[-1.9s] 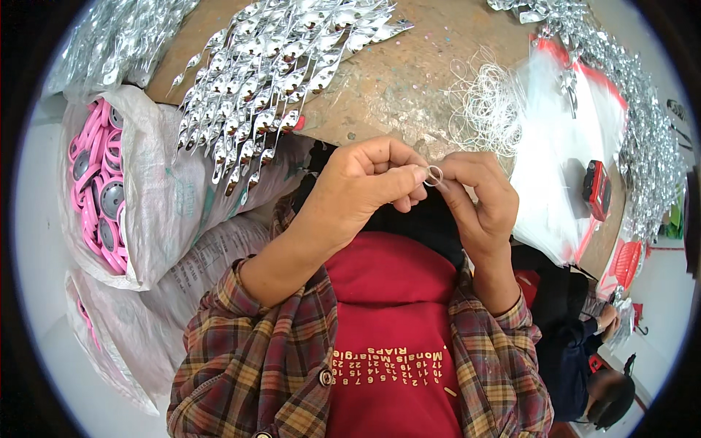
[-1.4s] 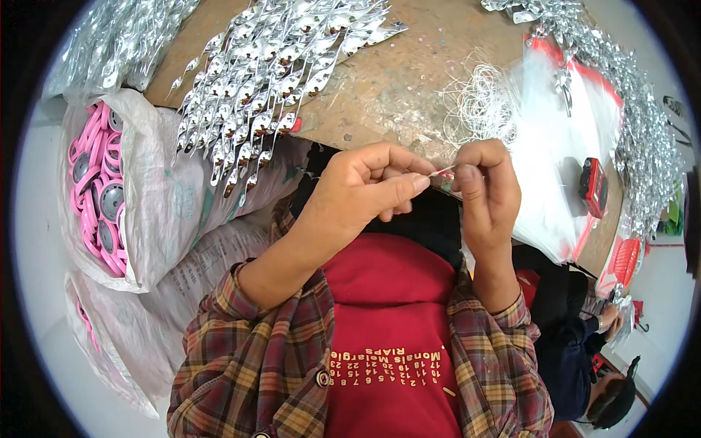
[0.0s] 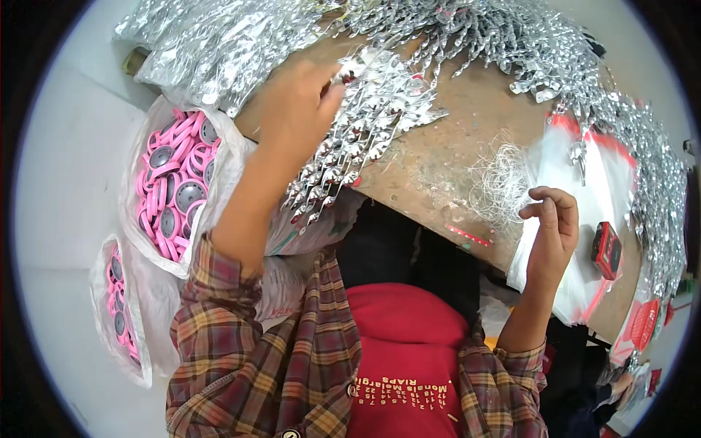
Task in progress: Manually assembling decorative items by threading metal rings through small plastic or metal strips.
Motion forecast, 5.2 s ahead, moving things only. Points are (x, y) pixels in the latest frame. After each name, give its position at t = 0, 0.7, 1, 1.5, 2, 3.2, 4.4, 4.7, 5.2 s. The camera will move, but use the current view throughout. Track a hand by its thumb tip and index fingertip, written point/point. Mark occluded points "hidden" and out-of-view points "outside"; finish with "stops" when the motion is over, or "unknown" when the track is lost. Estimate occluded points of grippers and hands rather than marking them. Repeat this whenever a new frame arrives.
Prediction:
silver spiral strip: hidden hidden (548, 109) (545, 168) (525, 259) (414, 231) (408, 242) (407, 244) (409, 235)
left hand: (342, 89)/(338, 74) (376, 218)/(386, 189) (387, 216)/(396, 188) (422, 230)/(432, 209) (412, 218)/(413, 192) (416, 244)/(421, 227) (423, 256)/(432, 226) (424, 258)/(434, 230) (440, 236)/(443, 235)
right hand: (550, 200)/(544, 192) (549, 109)/(546, 97) (559, 114)/(554, 107) (556, 118)/(554, 112) (626, 233)/(630, 223) (485, 214)/(483, 207) (465, 234)/(477, 225) (465, 236)/(468, 222) (456, 247)/(456, 235)

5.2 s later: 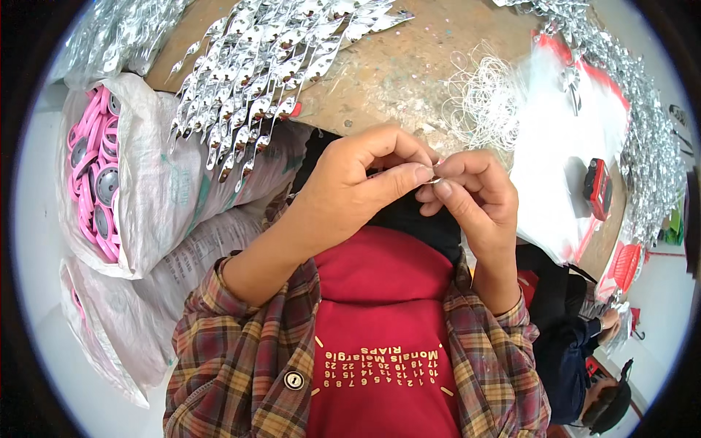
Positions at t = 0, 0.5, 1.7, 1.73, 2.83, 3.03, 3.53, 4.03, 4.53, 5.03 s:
silver spiral strip: (378, 175) (321, 191) (343, 204) (348, 205) (302, 183) (301, 184) (313, 186) (303, 184) (305, 184) (373, 211)
short white string: (435, 174) (442, 180) (421, 179) (419, 181) (425, 170) (425, 168) (441, 167) (429, 167) (423, 171) (426, 173)
left hand: (422, 173)/(426, 172) (428, 187)/(438, 162) (377, 219)/(397, 195) (382, 223)/(402, 198) (410, 171)/(419, 167) (409, 168)/(418, 167) (419, 187)/(424, 180) (410, 169)/(419, 166) (409, 180)/(409, 175) (411, 171)/(421, 175)
right hand: (444, 186)/(442, 170) (461, 165)/(454, 160) (465, 154)/(460, 152) (462, 155)/(457, 153) (439, 180)/(438, 172) (438, 181)/(438, 173) (450, 165)/(449, 154) (437, 174)/(434, 165) (431, 181)/(435, 161) (435, 179)/(438, 168)

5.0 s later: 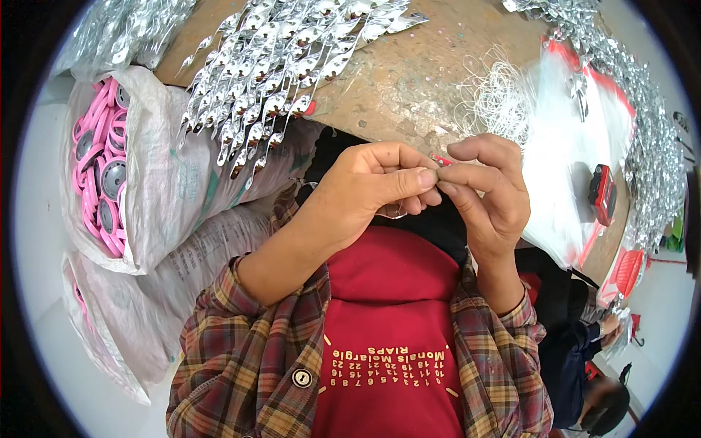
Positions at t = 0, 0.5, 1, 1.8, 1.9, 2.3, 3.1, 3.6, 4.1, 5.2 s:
silver spiral strip: (386, 211) (308, 183) (355, 188) (415, 195) (410, 180) outside hidden hidden hidden hidden
silver spiral strip: hidden hidden hidden hidden hidden hidden (575, 26) (458, 155) (350, 154) (401, 180)
short white string: (438, 175) (438, 177) (452, 174) hidden hidden hidden hidden hidden hidden hidden
left hand: (425, 173)/(433, 176) (424, 174)/(429, 173) (426, 183)/(430, 174) (407, 210)/(420, 191) (395, 196)/(407, 178) (281, 6)/outside (373, 119)/(390, 81) (445, 199)/(461, 141) (373, 161)/(379, 117) (416, 189)/(427, 157)
right hand: (446, 181)/(450, 170) (445, 183)/(448, 173) (487, 166)/(482, 161) (618, 141)/(616, 127) (606, 123)/(603, 106) (546, 68)/(540, 58) unknown

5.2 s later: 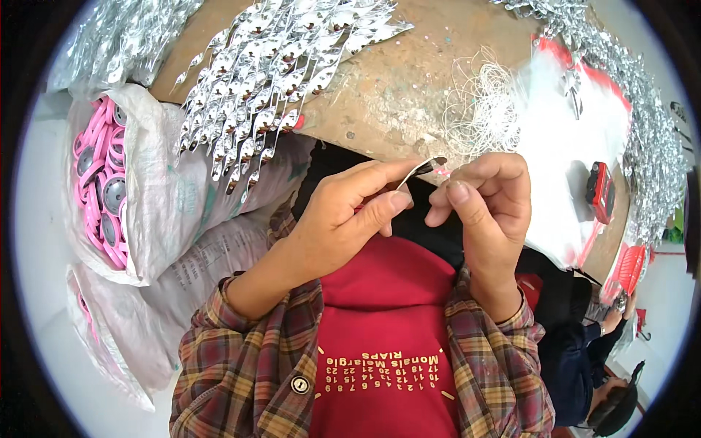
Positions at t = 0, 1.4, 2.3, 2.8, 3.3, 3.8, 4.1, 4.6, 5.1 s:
silver spiral strip: (389, 191) (386, 190) (401, 204) (367, 199) (339, 195) (347, 227) (289, 200) (291, 196) (298, 192)
short white string: (445, 173) hidden (435, 185) (433, 176) (416, 176) (404, 202) (414, 181) (415, 166) (418, 177)
left hand: (404, 200)/(415, 166) (400, 196)/(413, 160) (417, 185)/(428, 174) (422, 175)/(431, 170) (343, 205)/(365, 181) (371, 247)/(382, 224) (397, 186)/(403, 181) (393, 185)/(393, 181) (401, 189)/(406, 182)

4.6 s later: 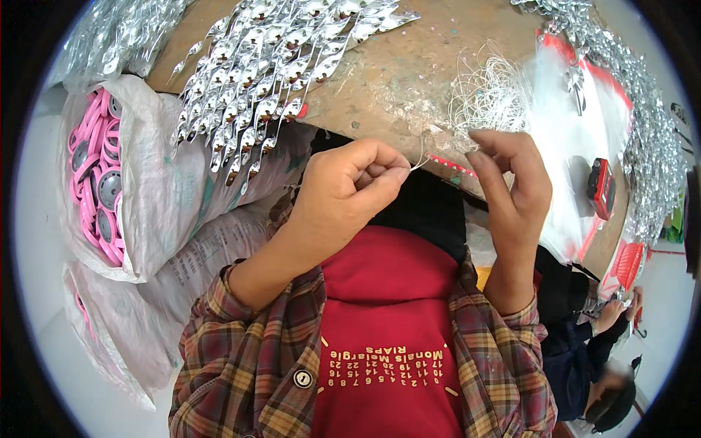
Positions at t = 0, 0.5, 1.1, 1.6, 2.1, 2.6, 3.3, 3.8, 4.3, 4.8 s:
silver spiral strip: (294, 187) (301, 182) (297, 181) (304, 175) (299, 169) (301, 168) (304, 165) stops
short white string: (421, 157) (424, 168) (421, 164) (419, 172) (419, 167) (414, 163) (419, 178) (418, 171) (420, 178) (435, 169)
left hand: (399, 175)/(398, 171) (407, 179)/(411, 173) (404, 171)/(411, 164) (407, 177)/(406, 170) (405, 169)/(410, 168) (402, 172)/(408, 168) (408, 183)/(410, 180) (405, 170)/(410, 172) stops
right hand: (473, 159)/(475, 132) (434, 172)/(434, 164) (432, 177)/(431, 170) (433, 170)/(435, 158) (434, 174)/(435, 169) (436, 171)/(436, 165) (435, 176)/(434, 169) (433, 173)/(434, 163) (428, 177)/(428, 167) (460, 165)/(462, 159)

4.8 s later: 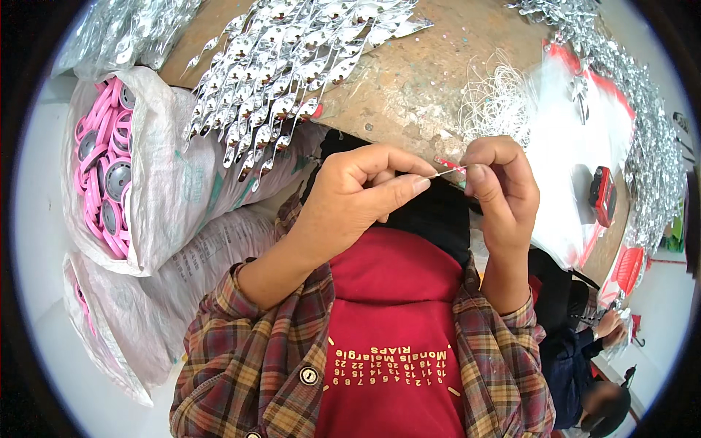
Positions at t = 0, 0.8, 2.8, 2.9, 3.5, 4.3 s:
silver spiral strip: (315, 160) (417, 200) hidden hidden hidden hidden
silver spiral strip: hidden hidden (340, 255) (339, 256) (394, 168) (416, 173)
left hand: (418, 182)/(423, 176) (419, 210)/(438, 183) (449, 283)/(490, 253) (445, 286)/(485, 255) (390, 176)/(394, 157) (449, 202)/(449, 189)
right hand: (471, 168)/(473, 163) (608, 145)/(603, 137) (494, 264)/(494, 250) (494, 262)/(494, 249) (511, 189)/(512, 186) (463, 207)/(466, 205)

